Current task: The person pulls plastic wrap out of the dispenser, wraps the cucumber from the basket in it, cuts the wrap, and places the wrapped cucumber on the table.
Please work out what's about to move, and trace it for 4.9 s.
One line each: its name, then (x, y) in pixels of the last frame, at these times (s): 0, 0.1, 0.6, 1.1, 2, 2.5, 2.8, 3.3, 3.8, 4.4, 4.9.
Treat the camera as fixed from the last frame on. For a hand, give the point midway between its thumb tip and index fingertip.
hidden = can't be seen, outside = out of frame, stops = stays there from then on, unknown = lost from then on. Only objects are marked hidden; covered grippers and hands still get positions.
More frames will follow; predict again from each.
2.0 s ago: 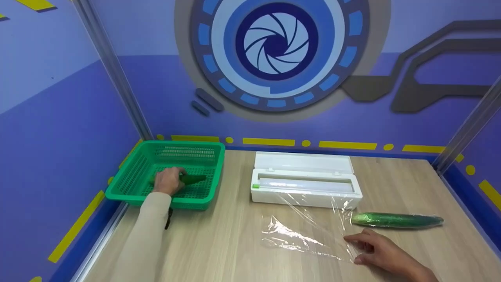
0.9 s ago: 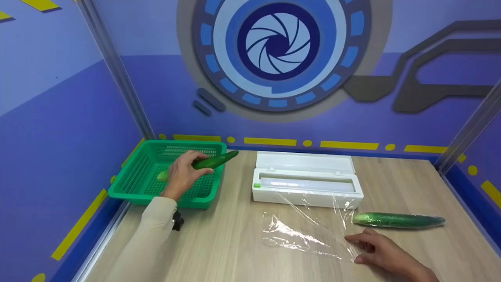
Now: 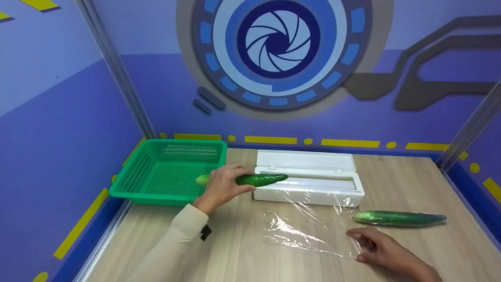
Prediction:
green cucumber: (243, 180) (249, 183) (273, 200) (293, 210) (313, 226) (315, 231) stops
clear plastic wrap sheet: (312, 226) (312, 226) (313, 226) (314, 227) (324, 220) stops
left hand: (257, 183) (264, 187) (288, 205) (306, 217) (327, 233) (329, 237) stops
right hand: (352, 246) (353, 244) (354, 243) (354, 242) (354, 242) (354, 241) (354, 241) (355, 240) (361, 258) (362, 247) (362, 238)

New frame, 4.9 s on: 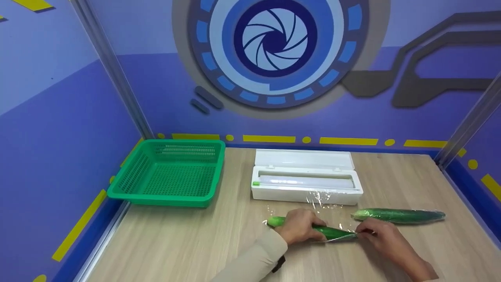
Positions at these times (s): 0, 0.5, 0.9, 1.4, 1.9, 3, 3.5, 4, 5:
clear plastic wrap sheet: (323, 218) (322, 217) (321, 217) (321, 217) (321, 217) (311, 218) stops
left hand: (328, 235) (328, 236) (329, 236) (329, 236) (330, 235) (291, 242) (275, 247) (278, 229) (277, 221)
right hand: (361, 236) (357, 228) (350, 230) (351, 231) (347, 241) stops

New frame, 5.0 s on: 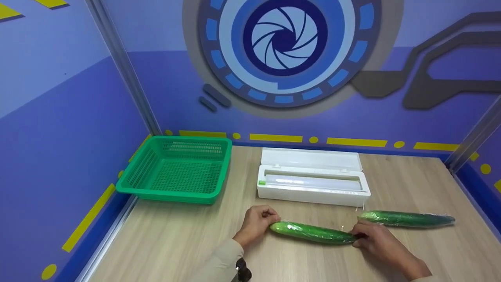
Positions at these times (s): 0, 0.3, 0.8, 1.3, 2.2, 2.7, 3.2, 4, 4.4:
left hand: (282, 220) (280, 220) (279, 223) (280, 223) (283, 234) (281, 231) (280, 229) stops

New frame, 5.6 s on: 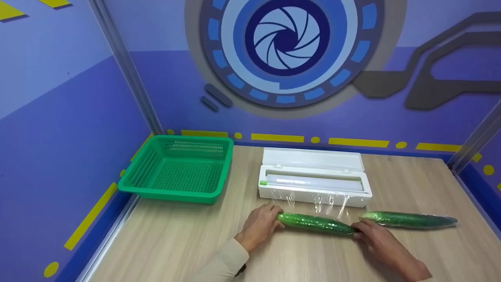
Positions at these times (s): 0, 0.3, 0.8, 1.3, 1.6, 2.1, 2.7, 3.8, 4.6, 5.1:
left hand: (286, 222) (286, 222) (285, 222) (284, 224) (285, 225) (281, 219) (284, 220) (283, 226) (283, 222) (266, 190)

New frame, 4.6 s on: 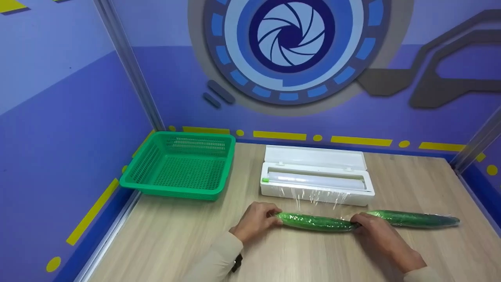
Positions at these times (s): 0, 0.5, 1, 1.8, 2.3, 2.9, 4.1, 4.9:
left hand: (285, 220) (268, 187) (273, 179) stops
right hand: (354, 227) (353, 228) (354, 228) (351, 220) (337, 206) (292, 188) (270, 182) (274, 184)

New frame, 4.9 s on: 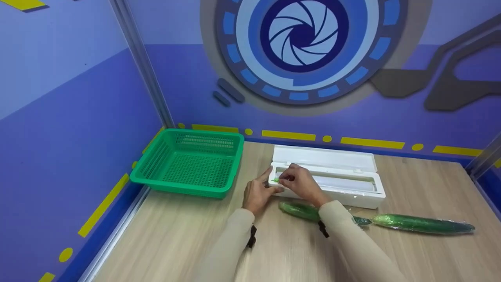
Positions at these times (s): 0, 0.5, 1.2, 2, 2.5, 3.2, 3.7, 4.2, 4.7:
small green slide cutter: (276, 179) (278, 180) (287, 181) (307, 183) (322, 185) (348, 188) (351, 189) (363, 190) (378, 192)
right hand: (282, 183) (284, 184) (290, 184) (309, 187) (326, 189) (353, 193) (355, 194) (367, 194) (382, 196)

